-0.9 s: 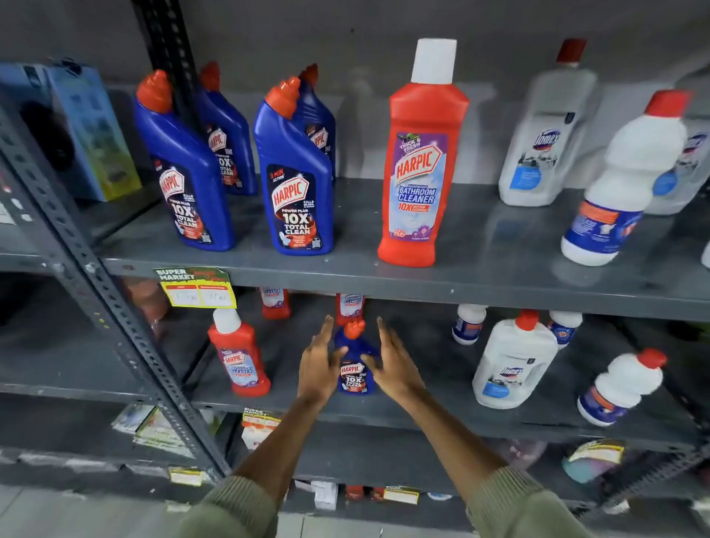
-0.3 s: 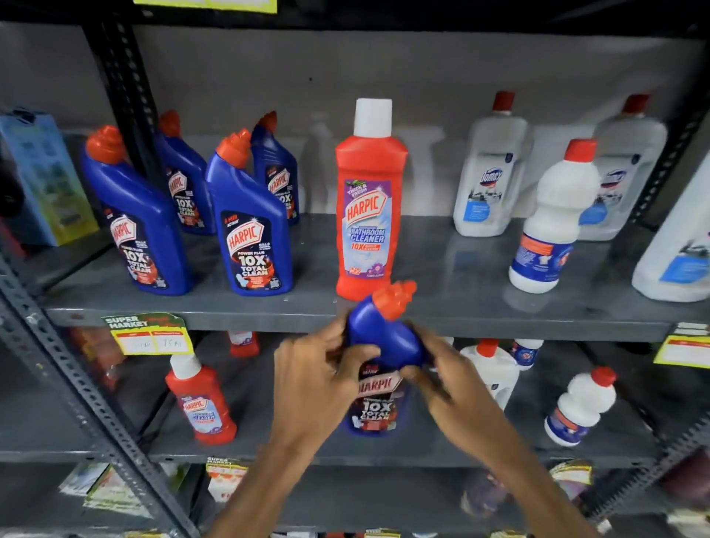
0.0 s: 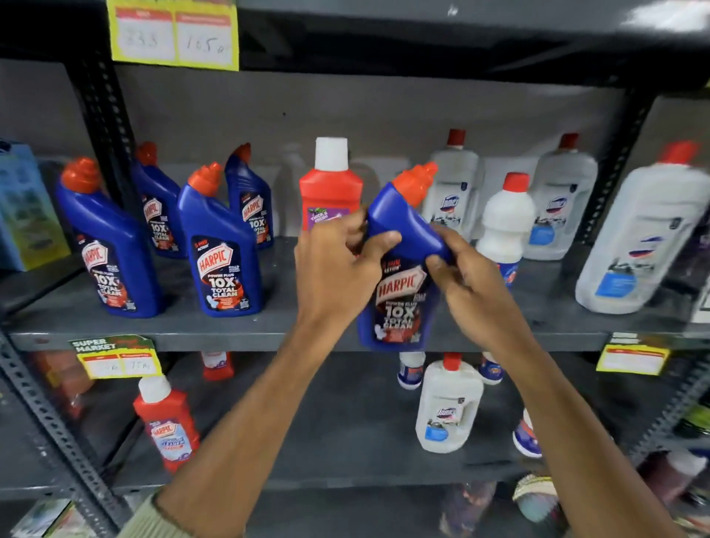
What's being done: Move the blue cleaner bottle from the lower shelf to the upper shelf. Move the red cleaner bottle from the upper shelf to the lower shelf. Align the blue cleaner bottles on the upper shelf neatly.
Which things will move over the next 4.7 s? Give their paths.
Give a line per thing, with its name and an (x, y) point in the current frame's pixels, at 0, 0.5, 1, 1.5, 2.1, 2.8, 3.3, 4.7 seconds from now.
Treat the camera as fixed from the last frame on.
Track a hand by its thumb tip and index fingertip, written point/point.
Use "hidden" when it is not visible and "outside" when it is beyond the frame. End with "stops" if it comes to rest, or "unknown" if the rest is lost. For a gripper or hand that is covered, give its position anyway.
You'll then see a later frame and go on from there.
blue Harpic bottle with orange cap: (399, 270) (415, 256) (324, 244) stops
red Harpic bottle with white cap: (330, 200) (330, 200) (330, 200) (325, 251) (293, 415) (290, 409) (298, 410) (298, 410)
left hand: (392, 229)/(388, 234) (412, 222)/(405, 225) (317, 212)/(297, 190) (305, 279)/(309, 260) (276, 433)/(279, 421) (284, 422)/(282, 412) (302, 346)/(284, 314) (337, 267)/(293, 228)
right hand: (427, 255)/(417, 227) (439, 240)/(433, 220) (426, 216)/(433, 184) (334, 287)/(342, 274) (295, 435)/(301, 406) (290, 427)/(303, 405) (332, 360)/(339, 341) (383, 271)/(398, 246)

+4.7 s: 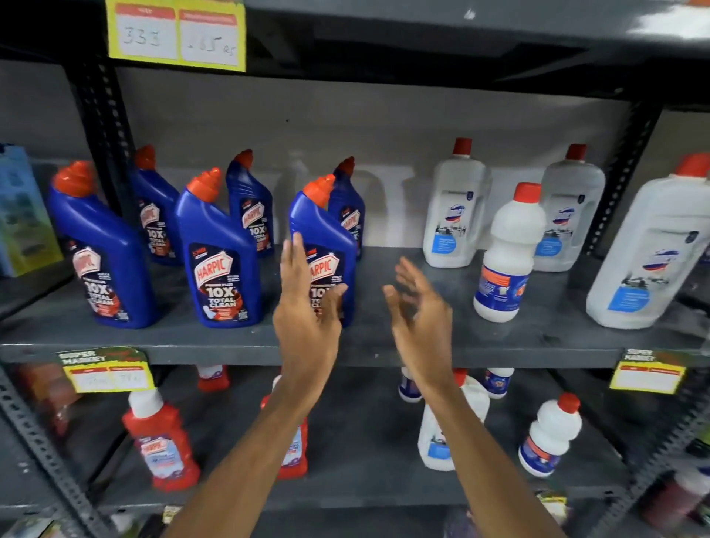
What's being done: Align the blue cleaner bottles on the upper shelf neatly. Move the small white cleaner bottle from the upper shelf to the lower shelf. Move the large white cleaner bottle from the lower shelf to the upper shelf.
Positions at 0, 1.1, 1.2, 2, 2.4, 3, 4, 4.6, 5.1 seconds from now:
small white bottle with red cap: (509, 255) (439, 381) (420, 417) (395, 423) (418, 420) (418, 420) (418, 420) (418, 420) (392, 427)
large white Domex bottle with handle: (444, 427) (444, 427) (444, 427) (444, 427) (461, 417) (492, 438) (493, 243) stops
left hand: (338, 281)/(293, 240) (437, 421)/(434, 401) (418, 449)/(415, 427) (403, 435)/(384, 422) (460, 413)/(443, 372) (477, 450)/(480, 411) (497, 221)/(489, 202) (439, 391)/(440, 390) (392, 444)/(389, 440)
right hand: (385, 285)/(400, 259) (455, 408)/(446, 374) (426, 439)/(424, 403) (397, 447)/(397, 426) (482, 414)/(491, 394) (533, 441)/(526, 417) (536, 228)/(535, 209) (497, 382)/(487, 377) (400, 443)/(401, 419)

